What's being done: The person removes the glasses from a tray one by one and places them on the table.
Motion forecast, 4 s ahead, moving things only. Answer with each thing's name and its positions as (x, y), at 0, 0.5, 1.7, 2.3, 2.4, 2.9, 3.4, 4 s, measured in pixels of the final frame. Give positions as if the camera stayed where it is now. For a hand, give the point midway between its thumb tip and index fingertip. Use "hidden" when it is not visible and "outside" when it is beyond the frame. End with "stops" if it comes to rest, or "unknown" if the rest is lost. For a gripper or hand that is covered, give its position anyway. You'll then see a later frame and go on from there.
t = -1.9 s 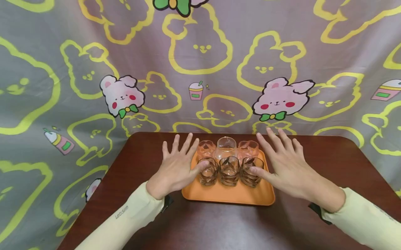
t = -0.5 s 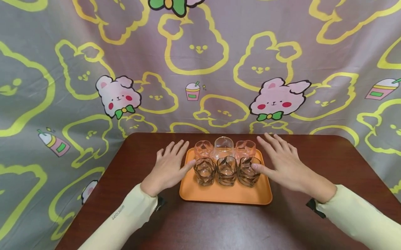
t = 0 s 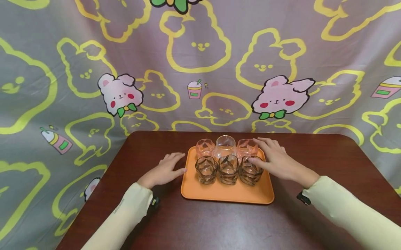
pink faceted glass: (247, 148) (247, 148) (245, 147) (244, 147) (244, 147) (245, 146) (259, 139) (272, 145)
left hand: (185, 162) (186, 168) stops
right hand: (251, 149) (247, 147) (245, 146) (245, 146) (245, 146) (246, 146) (263, 136) (276, 141)

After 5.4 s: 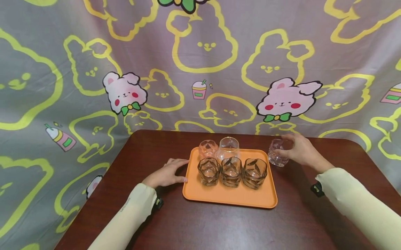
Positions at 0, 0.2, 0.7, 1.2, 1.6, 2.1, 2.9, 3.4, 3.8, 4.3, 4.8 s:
clear gold-rimmed glass: (229, 148) (229, 148) (229, 148) (229, 148) (229, 148) (229, 147) (230, 147) (237, 143) (250, 136) (274, 134) (299, 136)
right hand: (279, 145) (275, 141) (251, 141) (234, 144) (229, 145) (228, 145) (229, 144) (237, 136) (252, 129) (277, 125) (305, 127)

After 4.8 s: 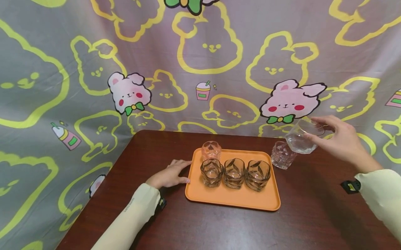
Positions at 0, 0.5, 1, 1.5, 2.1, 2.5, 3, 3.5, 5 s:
clear gold-rimmed glass: (303, 138) (313, 145) (313, 150) (310, 154) stops
right hand: (309, 129) (319, 138) (317, 143) (311, 148) (312, 147) (303, 141) (288, 143) (270, 143) (224, 145)

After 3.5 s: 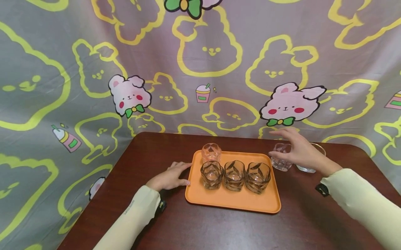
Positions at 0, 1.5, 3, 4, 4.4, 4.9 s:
pink faceted glass: (211, 152) (211, 152) (212, 152) (211, 152) (215, 149) (226, 142)
right hand: (270, 145) (224, 147) (210, 150) (209, 154) (213, 149) (225, 136)

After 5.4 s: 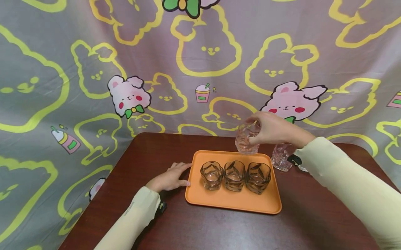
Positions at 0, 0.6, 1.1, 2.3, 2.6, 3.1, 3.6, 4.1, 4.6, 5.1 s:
pink faceted glass: (248, 138) (274, 142) (294, 148) (306, 170) (305, 173) (300, 175) (299, 174) (295, 173) (291, 172) (291, 172)
right hand: (247, 131) (274, 134) (292, 142) (300, 164) (298, 167) (294, 170) (291, 171) (292, 171) (289, 171) (267, 174)

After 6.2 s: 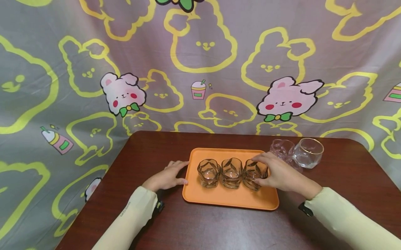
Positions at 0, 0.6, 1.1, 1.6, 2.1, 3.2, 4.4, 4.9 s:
smoky brown faceted glass: (255, 174) (262, 169) (294, 163) (323, 173) (323, 182) (314, 177) (317, 173) (317, 173)
right hand: (253, 171) (261, 165) (291, 161) (321, 169) (320, 179) (316, 173) (276, 173) (249, 171)

